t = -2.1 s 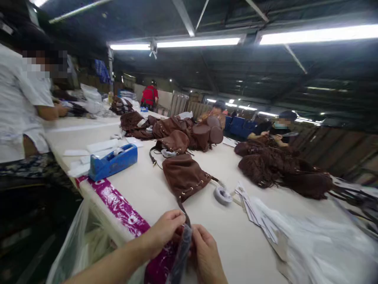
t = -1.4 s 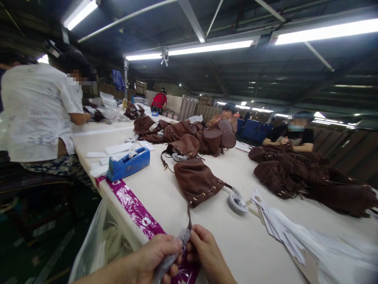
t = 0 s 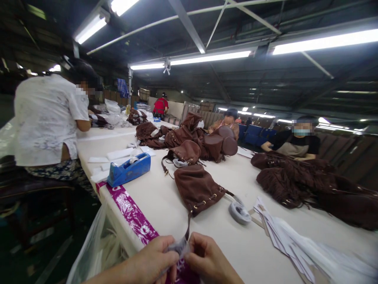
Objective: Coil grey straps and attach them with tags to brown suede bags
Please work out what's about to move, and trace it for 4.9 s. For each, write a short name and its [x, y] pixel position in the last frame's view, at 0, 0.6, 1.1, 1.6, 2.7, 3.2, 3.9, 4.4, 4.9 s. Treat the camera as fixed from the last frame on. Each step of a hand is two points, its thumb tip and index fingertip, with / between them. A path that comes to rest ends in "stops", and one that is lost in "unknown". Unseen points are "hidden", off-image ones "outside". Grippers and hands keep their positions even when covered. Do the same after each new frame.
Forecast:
grey sleeved strap: [177, 252] [187, 264] [182, 264] [182, 259] [190, 250] [186, 248] [202, 263] outside outside
left hand: [176, 262]/[179, 258] [181, 257]/[183, 271] [193, 249]/[191, 258] [188, 233]/[194, 240] [198, 222]/[203, 227] [195, 219]/[199, 225] [206, 213]/[211, 216] [212, 225]/[215, 227] [226, 233]/[235, 235]
right hand: [183, 256]/[193, 257] [180, 224]/[182, 225] [183, 219]/[184, 224] [185, 216]/[185, 223] [199, 206]/[195, 220] [199, 207]/[199, 208] [209, 219]/[207, 239] [211, 231]/[208, 237] [223, 231]/[218, 242]

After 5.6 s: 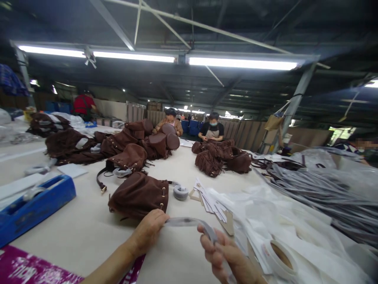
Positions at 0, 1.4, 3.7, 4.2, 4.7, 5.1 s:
grey sleeved strap: [201, 226] [163, 205] [172, 226] stops
left hand: [165, 223]/[172, 225] [163, 217]/[164, 220] [166, 225]/[169, 222] [165, 225]/[168, 225] [164, 224]/[168, 221] [161, 224]/[166, 224]
right hand: [213, 245]/[200, 232] [166, 211]/[156, 210] [213, 200]/[210, 205] [211, 201]/[208, 201] [210, 203]/[209, 204] [209, 196]/[209, 198]

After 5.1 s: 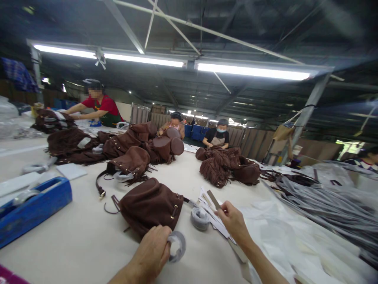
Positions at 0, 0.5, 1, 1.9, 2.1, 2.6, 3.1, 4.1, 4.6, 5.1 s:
grey sleeved strap: [176, 246] outside outside [211, 253] [209, 252] [210, 258] [206, 255] [202, 254] stops
cardboard tag strip: [215, 202] [187, 254] [200, 254] outside outside outside outside [207, 265] [203, 256] [203, 255]
left hand: [164, 242]/[169, 243] [175, 270]/[176, 274] outside [209, 248]/[200, 259] [207, 247]/[201, 261] [208, 256]/[205, 237] [208, 255]/[202, 236] [204, 254]/[200, 249] [200, 261]/[194, 265] [200, 264]/[199, 269]
right hand: [217, 210]/[217, 213] [179, 271]/[190, 273] outside outside outside [207, 264]/[206, 274] [209, 271]/[211, 279] outside/[212, 272] [205, 258]/[205, 262] [202, 257]/[203, 249]

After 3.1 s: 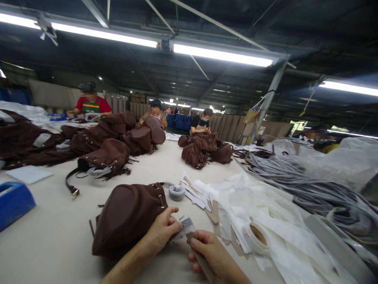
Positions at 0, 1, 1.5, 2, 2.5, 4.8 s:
cardboard tag strip: [196, 248] [184, 234] [181, 228] [181, 227] [182, 231] hidden
left hand: [185, 226]/[181, 213] [181, 226]/[179, 223] [179, 233]/[174, 236] [178, 235]/[178, 238] [178, 234]/[176, 240] unknown
right hand: [186, 238]/[189, 244] [194, 259]/[187, 238] [183, 229]/[183, 232] [180, 229]/[181, 223] [184, 223]/[181, 226] outside

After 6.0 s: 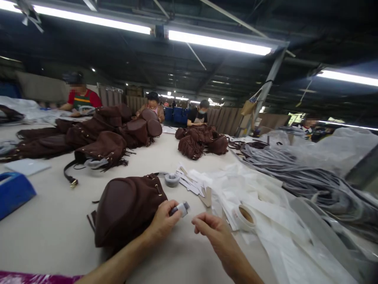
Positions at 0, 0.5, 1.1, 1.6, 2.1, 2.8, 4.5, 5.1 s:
brown suede bag: [129, 208] [129, 208] [129, 208] [129, 208] [129, 208] [129, 208] [109, 189] [113, 184]
grey sleeved strap: [181, 210] [179, 209] [180, 213] [183, 215] [182, 218] [181, 220] hidden [108, 215]
cardboard tag strip: [182, 210] [180, 209] [180, 213] [182, 215] [181, 218] [181, 220] hidden [105, 220]
left hand: [180, 212]/[178, 215] [179, 213]/[178, 218] [180, 209]/[177, 218] [181, 211]/[180, 221] [181, 213]/[182, 223] [179, 228]/[180, 216] [121, 225]/[127, 204] [106, 191]/[118, 191]
right hand: [195, 220]/[197, 231] [181, 211]/[183, 224] [181, 218]/[185, 214] [183, 220]/[191, 209] unknown

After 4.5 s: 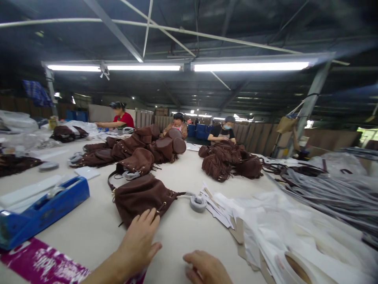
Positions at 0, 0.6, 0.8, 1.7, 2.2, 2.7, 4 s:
brown suede bag: [144, 199] [147, 194] [161, 199] [158, 200] [163, 198] [155, 199] [164, 206]
grey sleeved strap: hidden [142, 224] [146, 216] [167, 245] stops
grey sleeved strap: [198, 204] [198, 204] [203, 196] [92, 194] [79, 207] stops
cardboard tag strip: hidden [139, 227] [145, 217] hidden hidden hidden hidden
left hand: [152, 237]/[157, 217] [142, 201]/[151, 202] [146, 193]/[155, 190] [154, 235]/[155, 233] [153, 209]/[153, 201] [147, 227]/[142, 227] [159, 221]/[155, 222]
right hand: [190, 275]/[181, 265] [189, 227]/[190, 230] [192, 187]/[184, 195] [178, 198]/[174, 200] [163, 235]/[155, 220] [168, 217]/[163, 212] [145, 252]/[141, 258]

